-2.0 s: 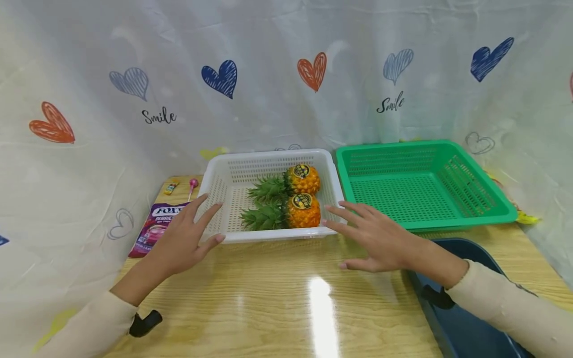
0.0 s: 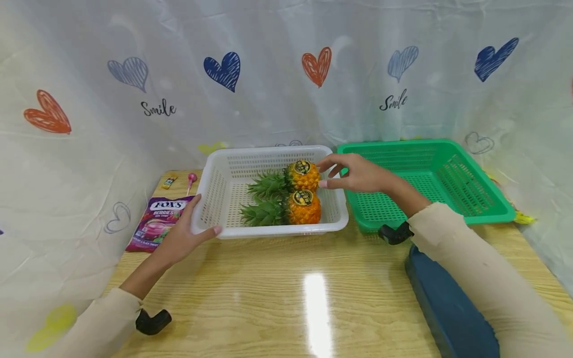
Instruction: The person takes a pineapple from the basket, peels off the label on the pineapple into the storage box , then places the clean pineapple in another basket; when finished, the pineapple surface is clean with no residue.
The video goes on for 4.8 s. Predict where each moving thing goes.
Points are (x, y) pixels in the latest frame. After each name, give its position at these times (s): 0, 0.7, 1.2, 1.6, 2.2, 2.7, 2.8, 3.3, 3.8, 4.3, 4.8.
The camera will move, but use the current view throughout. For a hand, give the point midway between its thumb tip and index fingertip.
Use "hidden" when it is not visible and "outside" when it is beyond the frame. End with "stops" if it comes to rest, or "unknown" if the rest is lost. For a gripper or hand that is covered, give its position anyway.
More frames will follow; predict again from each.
right hand: (316, 176) (307, 160) (299, 157) (295, 159) (290, 168) (289, 170) (289, 172) stops

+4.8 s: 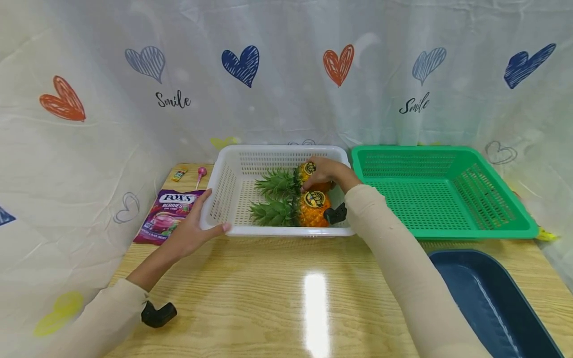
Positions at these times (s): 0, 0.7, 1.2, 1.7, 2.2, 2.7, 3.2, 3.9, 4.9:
small pineapple: (303, 179) (303, 175) (303, 170) (306, 167) (310, 162) (313, 165) (320, 180) (321, 214) (324, 277)
round black and yellow label: (310, 168) (312, 163) (315, 157) (320, 153) (326, 148) (332, 152) (342, 165) (348, 200) (350, 263)
right hand: (301, 175) (303, 169) (305, 163) (308, 162) (313, 156) (316, 160) (325, 173) (329, 210) (331, 273)

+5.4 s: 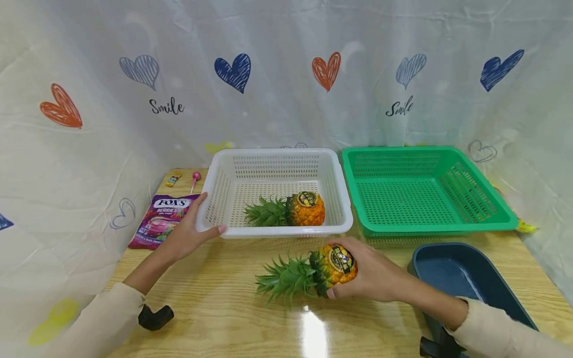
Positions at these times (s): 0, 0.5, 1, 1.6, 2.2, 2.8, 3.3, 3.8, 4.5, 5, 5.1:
left hand: (211, 208) (211, 208) (211, 208) (211, 208) (212, 206) (242, 227) (283, 261) (308, 267) (313, 274) stops

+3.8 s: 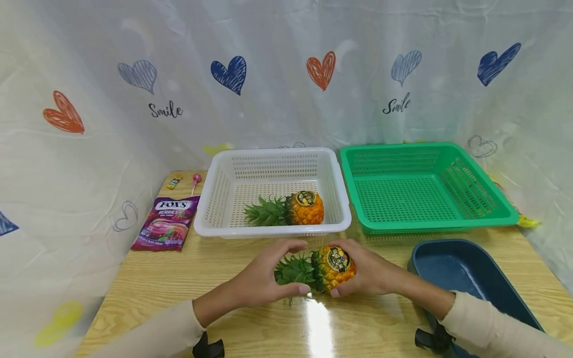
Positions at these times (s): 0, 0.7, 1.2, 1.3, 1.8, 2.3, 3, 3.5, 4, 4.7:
right hand: (327, 268) (327, 268) (327, 267) (327, 266) (335, 262) (347, 255) (338, 248) (333, 252) stops

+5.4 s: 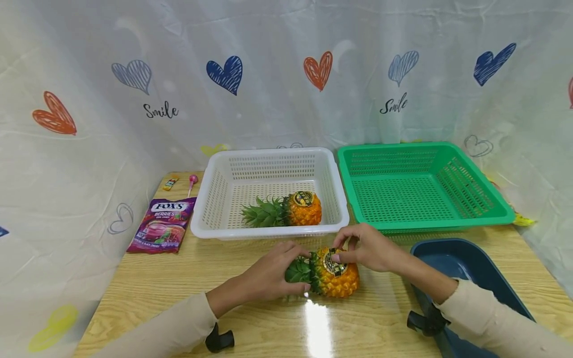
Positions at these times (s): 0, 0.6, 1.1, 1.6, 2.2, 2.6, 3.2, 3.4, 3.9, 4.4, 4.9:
round black and yellow label: (335, 263) (335, 263) (335, 262) (335, 263) (334, 261) (336, 262) (346, 262) (350, 260) (364, 264) (382, 265) (404, 271)
right hand: (331, 257) (333, 257) (331, 257) (329, 258) (328, 258) (331, 258) (340, 258) (344, 257) (358, 259) (378, 261) (402, 265)

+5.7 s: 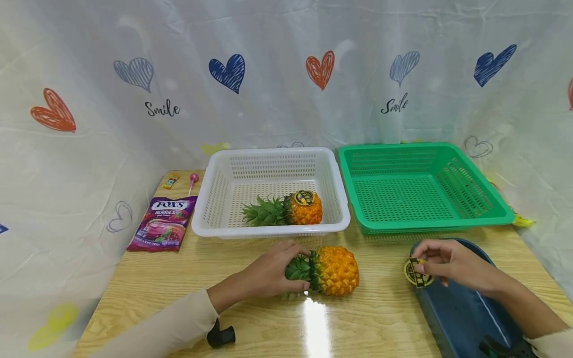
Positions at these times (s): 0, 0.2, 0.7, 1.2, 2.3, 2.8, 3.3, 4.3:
round black and yellow label: (419, 272) (425, 273) (434, 272) (430, 271) (426, 270) stops
right hand: (416, 264) (423, 265) (430, 264) (425, 263) (424, 262) (427, 262) (429, 261) (428, 246)

